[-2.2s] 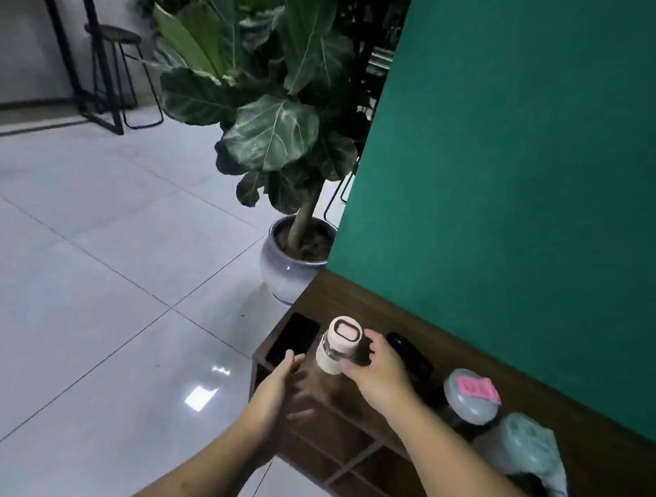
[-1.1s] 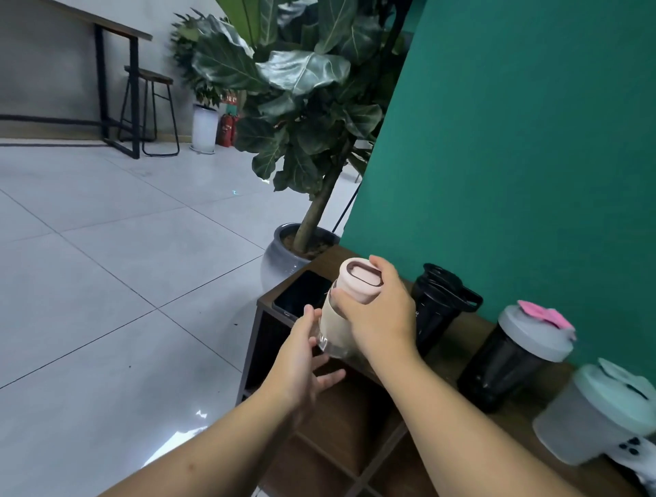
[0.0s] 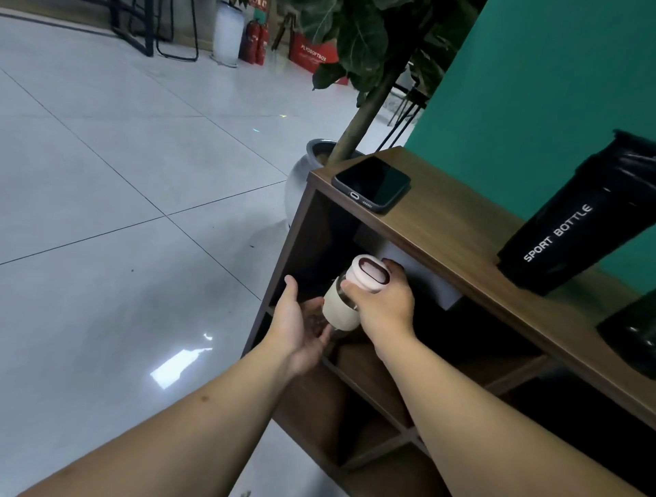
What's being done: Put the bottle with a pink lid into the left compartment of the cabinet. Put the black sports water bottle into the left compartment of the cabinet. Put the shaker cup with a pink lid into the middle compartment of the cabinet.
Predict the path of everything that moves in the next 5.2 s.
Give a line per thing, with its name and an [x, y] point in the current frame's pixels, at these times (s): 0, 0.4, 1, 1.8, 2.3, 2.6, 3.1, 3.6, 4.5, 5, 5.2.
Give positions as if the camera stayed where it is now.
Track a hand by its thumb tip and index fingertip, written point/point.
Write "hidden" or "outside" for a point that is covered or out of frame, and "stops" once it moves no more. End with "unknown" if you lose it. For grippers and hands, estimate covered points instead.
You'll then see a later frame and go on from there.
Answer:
clear bottle with pale pink lid and cream sleeve: [351, 295] [344, 290] [342, 284] stops
black sports water bottle: [579, 218] [579, 218] [579, 218] [534, 232] [558, 237] [425, 347] [382, 337] [400, 325] [406, 330] stops
dark shaker cup with pink and grey lid: [632, 333] [632, 333] [632, 333] [632, 333] [632, 333] [632, 333] [632, 333] [632, 333] [632, 333] [654, 294] [634, 290]
left hand: [291, 274]/[331, 304] [290, 270]/[327, 295] [357, 298]/[383, 322] [576, 172]/[607, 211] [584, 180]/[587, 244] [409, 324]/[443, 370] [345, 326]/[377, 350] [358, 298]/[375, 317] [387, 309]/[408, 335] outside outside
right hand: [340, 284]/[374, 264] [334, 283]/[364, 263] [370, 306]/[392, 267] [595, 150]/[632, 162] outside [479, 353]/[552, 291] [377, 335]/[429, 311] [393, 311]/[426, 326] [403, 347]/[442, 304] outside outside

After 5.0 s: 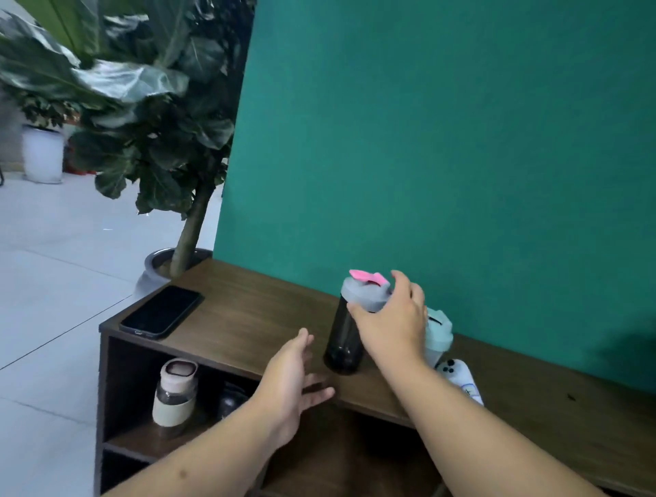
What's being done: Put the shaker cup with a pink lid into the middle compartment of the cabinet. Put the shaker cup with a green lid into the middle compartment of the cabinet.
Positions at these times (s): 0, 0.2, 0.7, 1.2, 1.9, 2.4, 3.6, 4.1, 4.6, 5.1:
dark shaker cup with pink and grey lid: [354, 321] [352, 319] [360, 357] [341, 491] [324, 420] [327, 421] hidden [329, 425] stops
frosted shaker cup with green lid: [437, 336] [437, 336] [437, 336] [437, 336] [437, 336] [437, 336] [406, 348] [389, 493] [377, 447] [375, 442]
left hand: [305, 330]/[314, 336] [328, 301]/[335, 307] [334, 355]/[360, 366] [300, 479]/outside [291, 427]/[308, 429] [304, 437]/[323, 446] [396, 346]/[409, 351] [361, 485]/outside [360, 456]/[375, 467] [350, 443]/[367, 450]
right hand: [354, 301]/[391, 273] [341, 298]/[380, 264] [350, 350]/[390, 303] outside/[366, 447] [310, 423]/[340, 404] [313, 430]/[344, 404] [406, 344]/[440, 303] outside/[419, 445] [367, 447]/[396, 423] [366, 442]/[392, 421]

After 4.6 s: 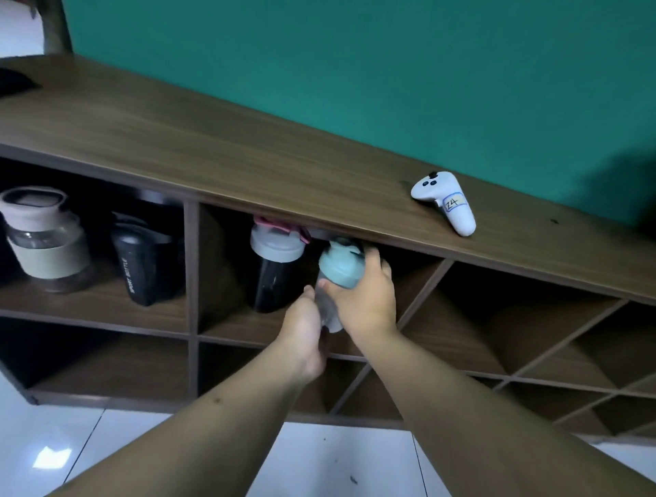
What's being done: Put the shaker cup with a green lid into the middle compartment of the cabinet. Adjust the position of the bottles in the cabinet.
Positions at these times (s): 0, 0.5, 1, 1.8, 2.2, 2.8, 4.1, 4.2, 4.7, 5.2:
black sports water bottle: [147, 259] [147, 259] [147, 259] [147, 259] [147, 259] [147, 259] [144, 251] [142, 249] [136, 249] [143, 247]
left hand: [313, 290]/[333, 301] [303, 279]/[324, 287] [301, 277]/[327, 283] [308, 277]/[320, 280] [301, 285]/[315, 291] [263, 285]/[251, 264] [97, 254]/[131, 253] [99, 254]/[130, 254] [96, 253]/[116, 253] outside/[22, 250]
right hand: [322, 278]/[358, 252] [322, 278]/[354, 255] [318, 284]/[353, 248] [321, 319]/[351, 284] [322, 327]/[328, 307] [260, 303]/[293, 268] [124, 302]/[173, 253] [127, 300]/[171, 251] [129, 305]/[170, 253] [59, 305]/[89, 255]

